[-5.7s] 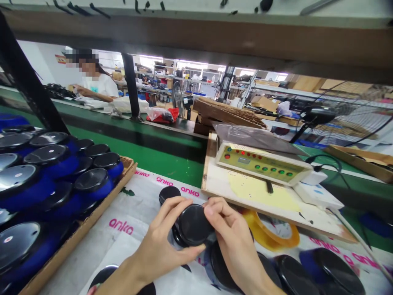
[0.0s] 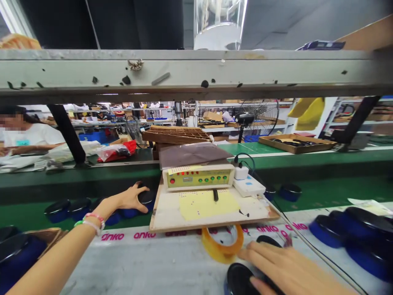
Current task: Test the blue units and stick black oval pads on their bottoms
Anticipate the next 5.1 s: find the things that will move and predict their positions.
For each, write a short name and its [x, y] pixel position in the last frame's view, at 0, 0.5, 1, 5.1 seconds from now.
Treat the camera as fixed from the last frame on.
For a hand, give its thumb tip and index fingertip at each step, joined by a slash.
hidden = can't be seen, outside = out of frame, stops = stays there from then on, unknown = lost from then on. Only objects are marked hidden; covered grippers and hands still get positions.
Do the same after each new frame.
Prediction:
left hand: [145, 203]/[148, 190] [142, 192]/[141, 187] [121, 183]/[118, 179] unknown

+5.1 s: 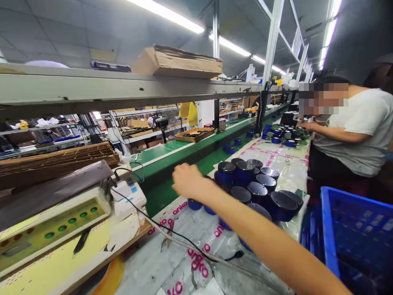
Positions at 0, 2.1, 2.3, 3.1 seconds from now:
blue unit with black base: hidden [198, 197] [198, 197] [191, 204]
wooden board with tester box: [64, 250] [87, 253] [84, 255] [80, 258]

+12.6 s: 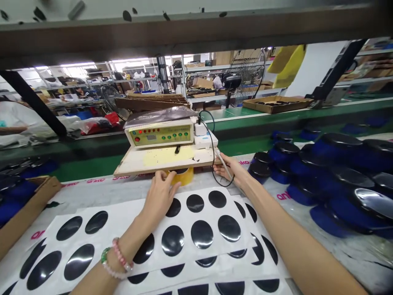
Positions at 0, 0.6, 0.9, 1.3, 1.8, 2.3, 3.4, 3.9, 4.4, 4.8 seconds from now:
blue unit with black base: [260, 166] [260, 166] [260, 166] [260, 166] [260, 166] [260, 166] [260, 166] [260, 166] [259, 164] [171, 183]
black charging cable: [213, 160] [213, 160] [213, 160] [213, 160] [213, 160] [213, 160] [213, 160] [213, 160] [202, 153] [198, 148]
left hand: [177, 183]/[175, 173] [179, 180]/[176, 174] [179, 179]/[176, 176] [178, 180]/[175, 176] [177, 180]/[173, 173] [173, 180]/[172, 176] [174, 179]/[174, 175] [202, 140]/[199, 133] [284, 175]/[275, 153] [160, 179]/[165, 169]

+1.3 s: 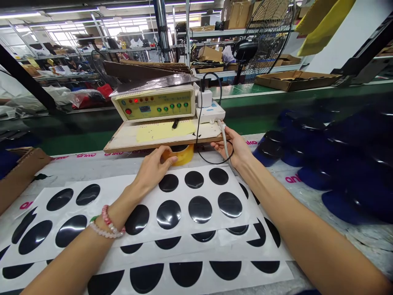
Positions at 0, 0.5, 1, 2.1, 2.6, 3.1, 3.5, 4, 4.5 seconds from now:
blue unit with black base: [270, 147] [270, 147] [270, 147] [270, 147] [270, 147] [270, 142] [167, 159] [162, 184] [162, 190]
black charging cable: [198, 135] [198, 135] [198, 135] [198, 135] [198, 135] [200, 131] [201, 126] [193, 135] [194, 138]
left hand: [175, 157]/[172, 153] [174, 157]/[170, 149] [170, 156]/[169, 152] [171, 156]/[171, 151] [208, 90]/[203, 87] [310, 151]/[298, 126] [147, 148]/[156, 139] [142, 157]/[163, 163] [142, 168]/[157, 165]
right hand: [225, 128]/[219, 130] [226, 129]/[219, 131] [227, 127]/[220, 130] [230, 126]/[225, 129] [201, 166]/[199, 155] [189, 195]/[188, 193] [203, 143]/[195, 149] [174, 169]/[163, 169] [179, 173]/[166, 173]

